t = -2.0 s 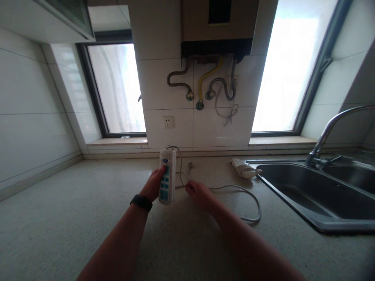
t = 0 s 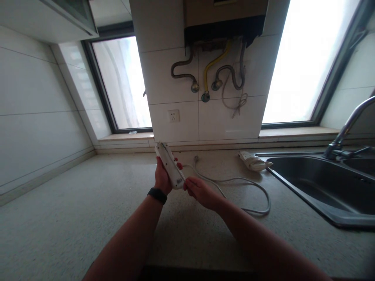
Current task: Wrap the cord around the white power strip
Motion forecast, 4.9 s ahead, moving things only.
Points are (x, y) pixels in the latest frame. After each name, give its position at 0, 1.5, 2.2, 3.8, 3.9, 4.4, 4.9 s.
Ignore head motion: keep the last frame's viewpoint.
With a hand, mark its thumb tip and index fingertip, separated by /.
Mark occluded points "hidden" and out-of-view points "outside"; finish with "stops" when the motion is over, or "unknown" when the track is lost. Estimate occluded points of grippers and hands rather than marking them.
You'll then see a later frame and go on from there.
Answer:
white power strip with cord: (170, 165) (185, 162) (180, 172) (189, 183) (190, 183) (193, 194) (195, 194)
left hand: (159, 156)/(173, 155) (179, 161)/(159, 150) (193, 179)/(188, 168) unknown
right hand: (185, 180)/(186, 190) (198, 168)/(201, 171) (199, 169)/(205, 171) (206, 169)/(210, 174) (207, 169)/(211, 175) (213, 190)/(198, 164) (211, 187)/(199, 172)

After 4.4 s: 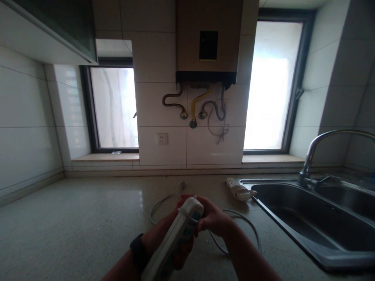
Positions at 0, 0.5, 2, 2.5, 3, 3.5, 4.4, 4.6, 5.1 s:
white power strip with cord: (175, 239) (178, 239) (172, 215) (176, 211) (176, 216) (170, 209) (170, 206) (174, 210) (179, 221)
left hand: (179, 204)/(195, 237) (178, 201)/(200, 240) (179, 221)/(178, 201) (182, 219)/(181, 199) (181, 223)/(183, 203) (178, 218)/(174, 203) (179, 208)/(174, 198) (183, 211)/(178, 199) (188, 231)/(190, 208)
right hand: (198, 234)/(183, 197) (195, 230)/(183, 207) (192, 192)/(193, 200) (202, 186)/(201, 193) (196, 189)/(196, 195) (182, 204)/(181, 210) (186, 205)/(186, 212) (192, 201)/(191, 208) (202, 215)/(192, 196)

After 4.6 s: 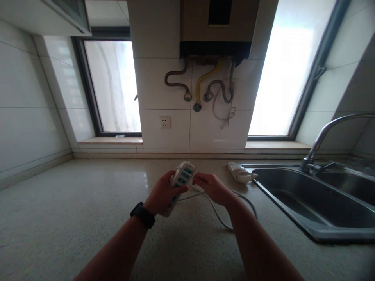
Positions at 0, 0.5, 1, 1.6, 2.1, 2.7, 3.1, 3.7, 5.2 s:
white power strip with cord: (178, 187) (183, 195) (186, 217) (181, 207) (180, 195) (168, 183) (172, 189) (181, 191) (169, 186)
left hand: (186, 188)/(182, 178) (192, 204)/(194, 185) (182, 214)/(198, 209) (183, 196)/(199, 198) (190, 193)/(189, 182) (176, 185)/(178, 171) (179, 192)/(185, 173) (186, 198)/(194, 176) (175, 190)/(177, 178)
right hand: (195, 179)/(194, 186) (205, 191)/(195, 175) (214, 217)/(189, 183) (199, 194)/(191, 181) (199, 177)/(197, 173) (186, 188)/(186, 188) (200, 168)/(206, 179) (215, 162)/(219, 170) (193, 173)/(195, 184)

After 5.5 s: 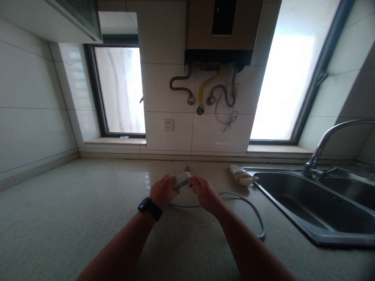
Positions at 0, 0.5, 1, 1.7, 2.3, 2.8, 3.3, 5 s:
white power strip with cord: (172, 187) (173, 187) (177, 188) (185, 213) (184, 223) (183, 211) (188, 192) (183, 190)
left hand: (179, 191)/(175, 185) (182, 191)/(176, 186) (188, 190)/(186, 185) (184, 226)/(196, 210) (179, 224)/(198, 221) (182, 203)/(198, 208) (198, 202)/(188, 170) unknown
right hand: (190, 178)/(191, 188) (187, 187)/(189, 195) (194, 180)/(193, 188) (210, 213)/(189, 177) (204, 217)/(186, 190) (195, 204)/(189, 186) (193, 183)/(193, 174) (197, 174)/(201, 178)

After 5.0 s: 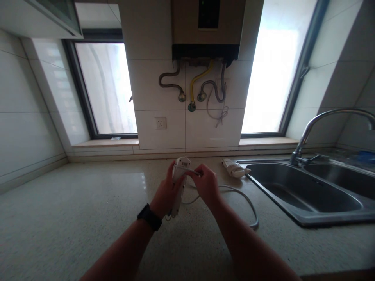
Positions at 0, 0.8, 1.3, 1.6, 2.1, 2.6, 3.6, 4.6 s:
white power strip with cord: (178, 187) (177, 186) (180, 194) (182, 199) (182, 206) (183, 194) (183, 190) (183, 190)
right hand: (190, 170)/(194, 173) (191, 169)/(194, 173) (194, 177)/(191, 166) (200, 189)/(189, 163) (203, 204)/(187, 177) (191, 182)/(190, 174) (186, 171)/(187, 168) (187, 170)/(189, 168)

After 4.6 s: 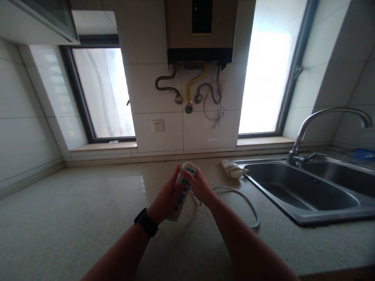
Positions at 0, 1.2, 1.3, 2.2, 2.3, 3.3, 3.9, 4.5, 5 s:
white power strip with cord: (180, 192) (179, 200) (179, 201) (183, 188) (181, 187) (174, 192) (176, 196) (176, 208) (182, 190)
left hand: (183, 185)/(178, 167) (176, 181)/(182, 172) (177, 181)/(185, 175) (191, 196)/(187, 178) (187, 193)/(182, 173) (181, 182)/(172, 164) (177, 184)/(180, 171) (178, 190)/(188, 202) (185, 191)/(186, 178)
right hand: (184, 172)/(186, 170) (197, 183)/(185, 169) unknown

